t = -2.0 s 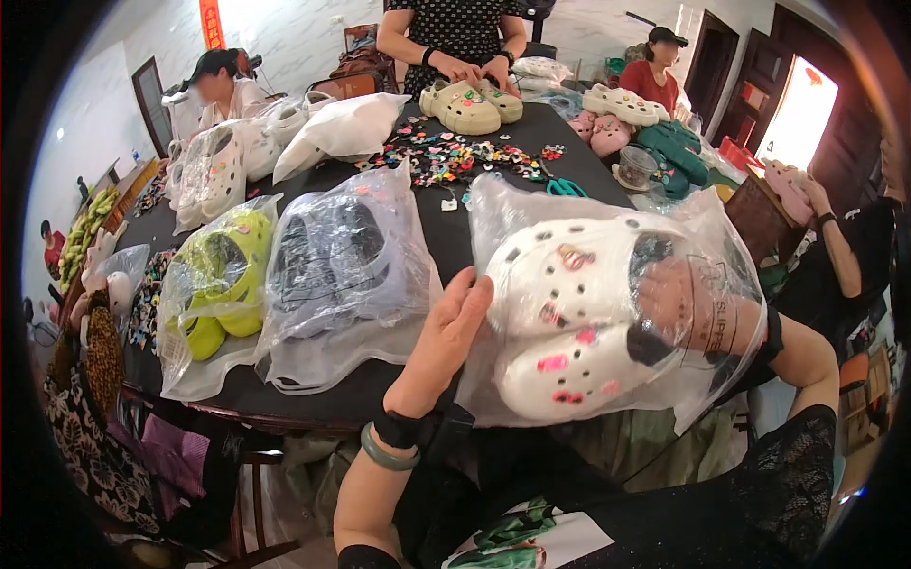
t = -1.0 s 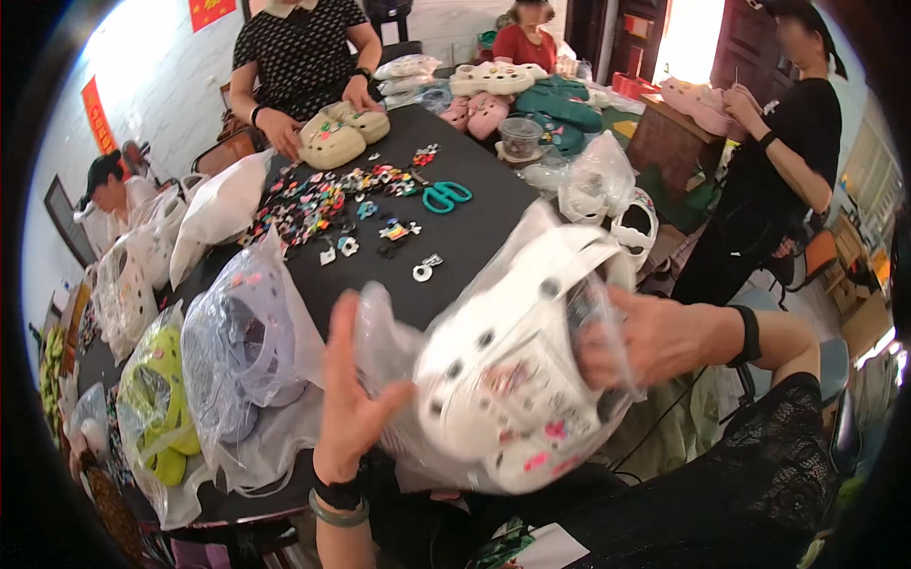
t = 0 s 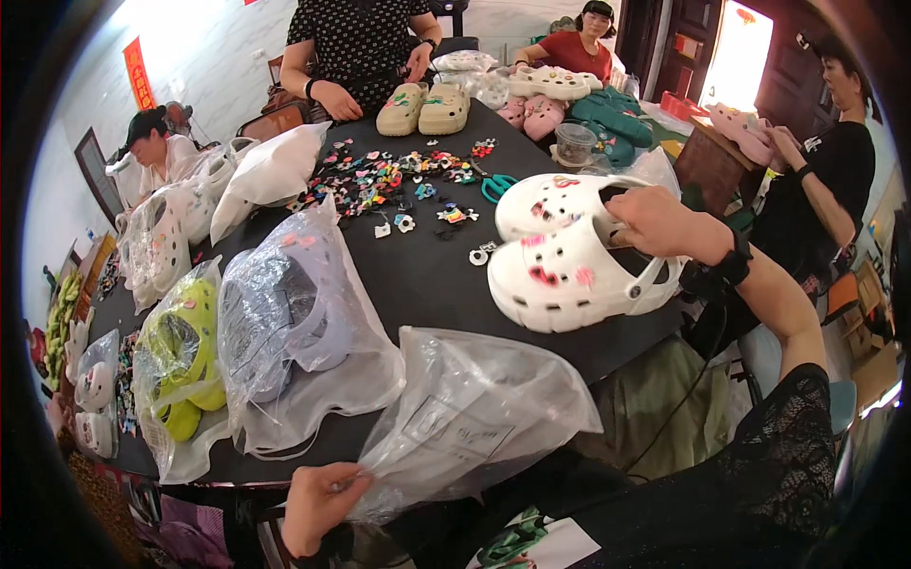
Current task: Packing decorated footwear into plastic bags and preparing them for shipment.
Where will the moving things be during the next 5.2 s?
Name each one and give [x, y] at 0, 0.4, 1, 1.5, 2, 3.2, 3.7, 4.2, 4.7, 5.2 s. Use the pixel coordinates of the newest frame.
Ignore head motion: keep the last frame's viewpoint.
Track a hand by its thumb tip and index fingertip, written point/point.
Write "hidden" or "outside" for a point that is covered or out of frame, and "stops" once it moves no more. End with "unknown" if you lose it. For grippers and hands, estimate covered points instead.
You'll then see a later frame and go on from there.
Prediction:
white clog with pink charms: [576, 280] [522, 271] stops
white clog with baseball charm: [562, 203] [545, 210] stops
clear plastic slipper bag: [470, 420] [449, 436] [478, 442] [462, 457] [411, 431] [601, 275] [567, 261] [566, 252] [582, 253] [520, 238]
left hand: [375, 484]/[365, 473] [349, 495]/[342, 481] [407, 511]/[413, 496] [478, 535]/[486, 529] [403, 493]/[302, 458] [481, 416]/[480, 391] [486, 418]/[487, 406] [495, 430]/[495, 422] [497, 437]/[489, 430] [484, 424]/[480, 419]
right hand: [616, 236]/[617, 220] [575, 259]/[580, 242] [634, 297]/[617, 251] [614, 499]/[554, 408] [484, 415]/[466, 402] [616, 284]/[591, 268] [583, 263]/[550, 250] [557, 258]/[521, 219] [575, 240]/[550, 203] [509, 240]/[488, 208]

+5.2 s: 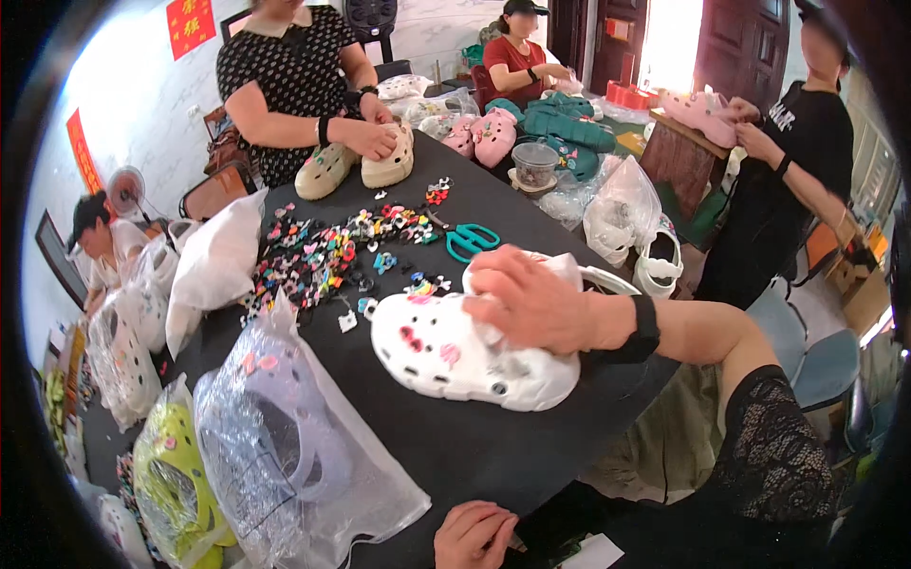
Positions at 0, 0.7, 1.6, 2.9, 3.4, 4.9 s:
white clog with pink charms: [463, 356] [464, 350] [410, 462] [391, 441] stops
white clog with baseball charm: [555, 273] [555, 273] [497, 420] [516, 460] stops
clear plastic slipper bag: [512, 324] [465, 362] [425, 505] [427, 493] stops
small white shoe charm: hidden hidden [456, 325] [456, 325] [457, 325] [513, 421]
left hand: [514, 519]/[509, 518] [505, 466]/[481, 428] outside/[455, 524] [535, 518]/[541, 503] [504, 516]/[511, 498] [501, 516]/[512, 497]
right hand: [497, 325]/[469, 300] [475, 317]/[435, 297] [582, 519]/[579, 499] [512, 356]/[510, 356] [470, 337]/[460, 326] [544, 422]/[521, 427]

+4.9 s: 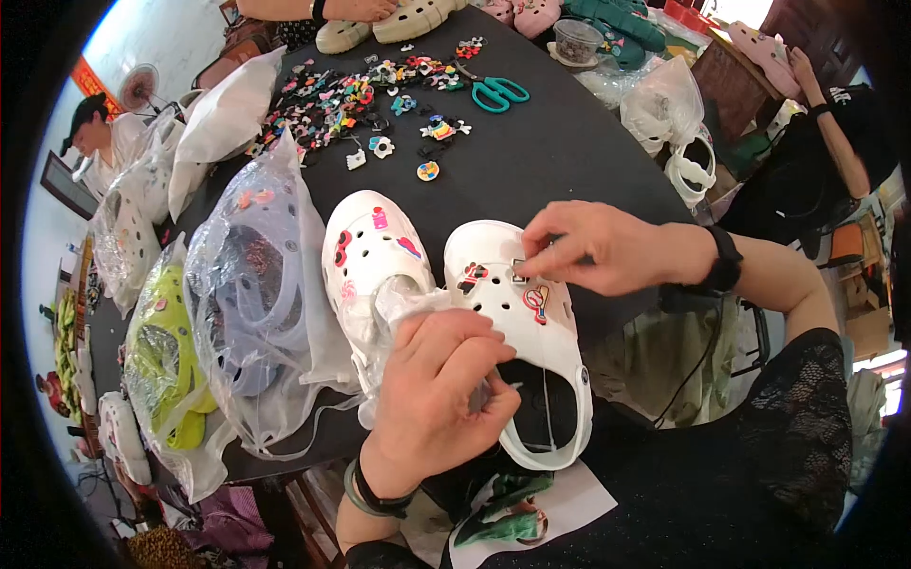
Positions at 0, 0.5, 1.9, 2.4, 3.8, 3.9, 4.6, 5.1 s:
white clog with pink charms: [380, 277] [380, 277] [380, 277] [380, 277] [424, 292] [421, 293] [529, 221] [635, 131]
white clog with baseball charm: [515, 320] [621, 305] [541, 293] [503, 309] [447, 202] [437, 210] [560, 149] [687, 174]
clear plastic slipper bag: [399, 327] [399, 327] [399, 327] [399, 327] [515, 285] [510, 292] [589, 176] [663, 101]
small white shoe charm: [518, 270] [515, 276] [530, 297] [517, 283] hidden hidden hidden hidden
left hand: [487, 382]/[503, 357] [524, 398]/[520, 352] [551, 349]/[540, 324] [529, 328]/[534, 300] [478, 347]/[414, 303] [485, 343]/[421, 300] [500, 359]/[483, 322] [475, 390]/[470, 373]
right hand: [552, 283]/[526, 282] [526, 276]/[515, 273] [534, 306]/[498, 241] [528, 290]/[495, 215] [552, 272]/[532, 240] [547, 285]/[520, 247] [606, 186]/[582, 168] [717, 157]/[711, 147]

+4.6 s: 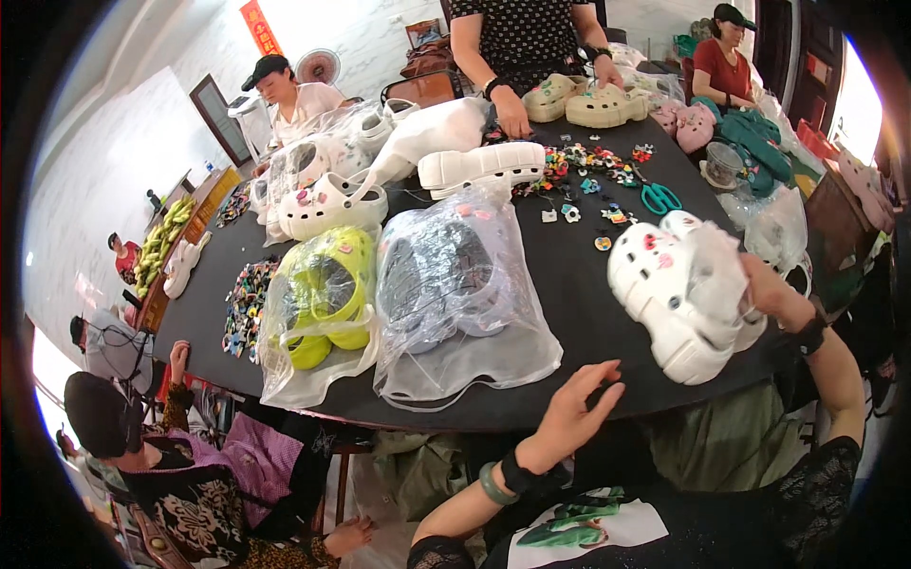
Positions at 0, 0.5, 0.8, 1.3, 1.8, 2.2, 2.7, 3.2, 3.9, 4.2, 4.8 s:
white clog with pink charms: [669, 299] [756, 254] [759, 249] stops
white clog with baseball charm: [705, 249] [787, 299] [791, 291] [798, 284] stops
clear plastic slipper bag: [716, 277] [783, 231] [788, 227] stops
light blue clog with leaf charms: [413, 277] [413, 277] [413, 277] [484, 325] [520, 366] [524, 376] [552, 373] [551, 375] [655, 422] [672, 325] [674, 294]
light blue clog with snack charms: [477, 263] [477, 263] [477, 263] [519, 261] [536, 282] [521, 296] [535, 297] [529, 295] [615, 334] [657, 247] [677, 233]
clear plastic slipper bag: [458, 292] [458, 292] [458, 292] [519, 304] [539, 326] [545, 329] [561, 342] [558, 336] [513, 392] [495, 395] [524, 380]
left hand: [620, 391]/[618, 360] [594, 407]/[596, 394] [419, 364]/[378, 339] [545, 403]/[538, 365] [459, 385]/[438, 354] [453, 385]/[429, 368] [452, 389]/[456, 392] [424, 376]/[440, 362] [389, 368]/[404, 370] [362, 412]/[362, 393] [442, 420]/[400, 373]
right hand: [725, 289]/[712, 272] [815, 288]/[812, 279] [809, 247]/[808, 233] [639, 396]/[626, 382] [621, 377]/[627, 370] [667, 368]/[640, 355] [637, 329]/[607, 303] [581, 311]/[568, 294] [686, 370]/[675, 359] [710, 298]/[703, 275] [700, 345]/[707, 293]

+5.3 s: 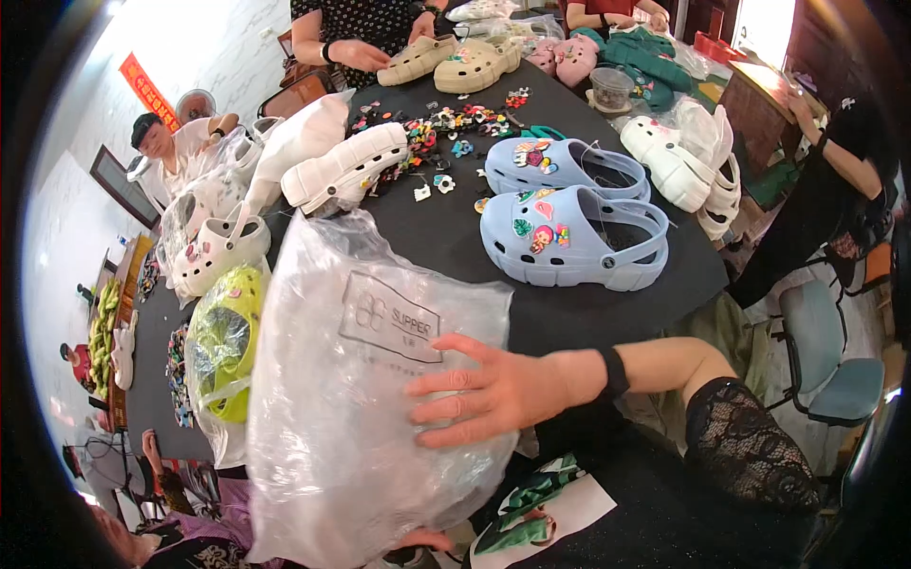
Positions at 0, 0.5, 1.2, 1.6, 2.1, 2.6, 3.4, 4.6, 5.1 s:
light blue clog with leaf charms: [569, 239] [569, 239] [569, 239] [569, 239] [569, 239] [569, 239] [563, 258] [545, 255] [531, 256]
clear plastic slipper bag: [373, 391] [465, 385] [441, 357] [436, 341] [426, 359] [656, 319] [703, 286] [605, 269] [586, 256]
left hand: [368, 428]/[293, 394] [414, 461]/[433, 439] [374, 400]/[325, 370] [460, 424]/[418, 351] [388, 392]/[401, 347] [591, 365]/[602, 332] [596, 286]/[587, 252] [622, 327]/[639, 292] [628, 329]/[624, 281]
right hand: [471, 422]/[428, 434] [553, 360]/[515, 379] [547, 336]/[547, 297] [503, 363]/[470, 329] [454, 439]/[418, 361] [674, 319]/[665, 286] [721, 263]/[680, 267] [620, 258]/[601, 230] [531, 237]/[512, 223]

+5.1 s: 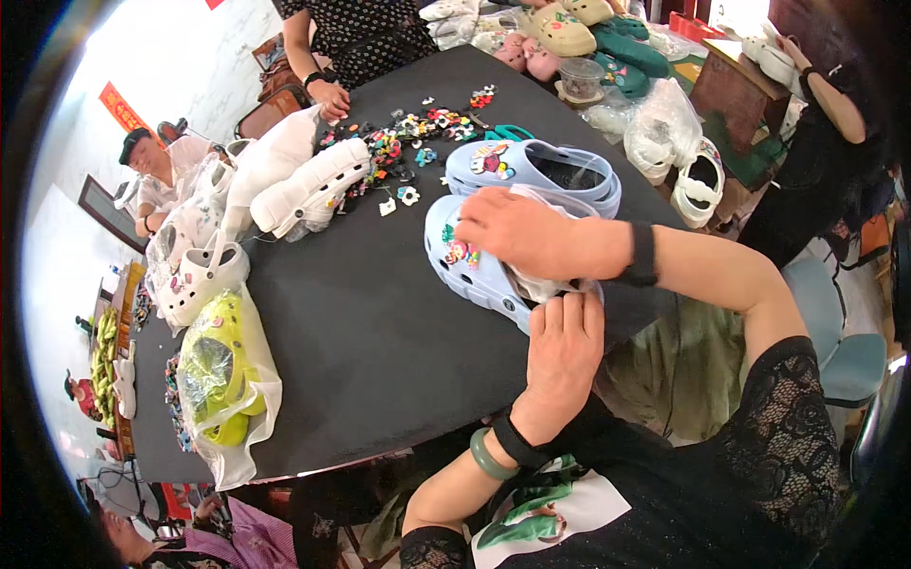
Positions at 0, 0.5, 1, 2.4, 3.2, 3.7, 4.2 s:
light blue clog with leaf charms: [491, 267] [487, 257] [321, 297] [331, 307] stops
light blue clog with snack charms: [530, 174] [518, 175] [429, 306] [411, 354] stops
clear plastic slipper bag: [548, 263] [529, 248] [294, 345] stops
small orange-brown shoe charm: hidden hidden hidden hidden [476, 177] [474, 181] [427, 291]
left hand: [599, 335]/[589, 287] [572, 346]/[572, 298] [294, 406]/[275, 367] [377, 342]/[394, 328] [386, 342]/[403, 327] stops
right hand: [486, 250]/[464, 238] [579, 225]/[581, 204] [432, 450]/[403, 405] [453, 204]/[448, 195] [486, 231]/[488, 230] [476, 189]/[478, 184] [450, 287]/[431, 281]

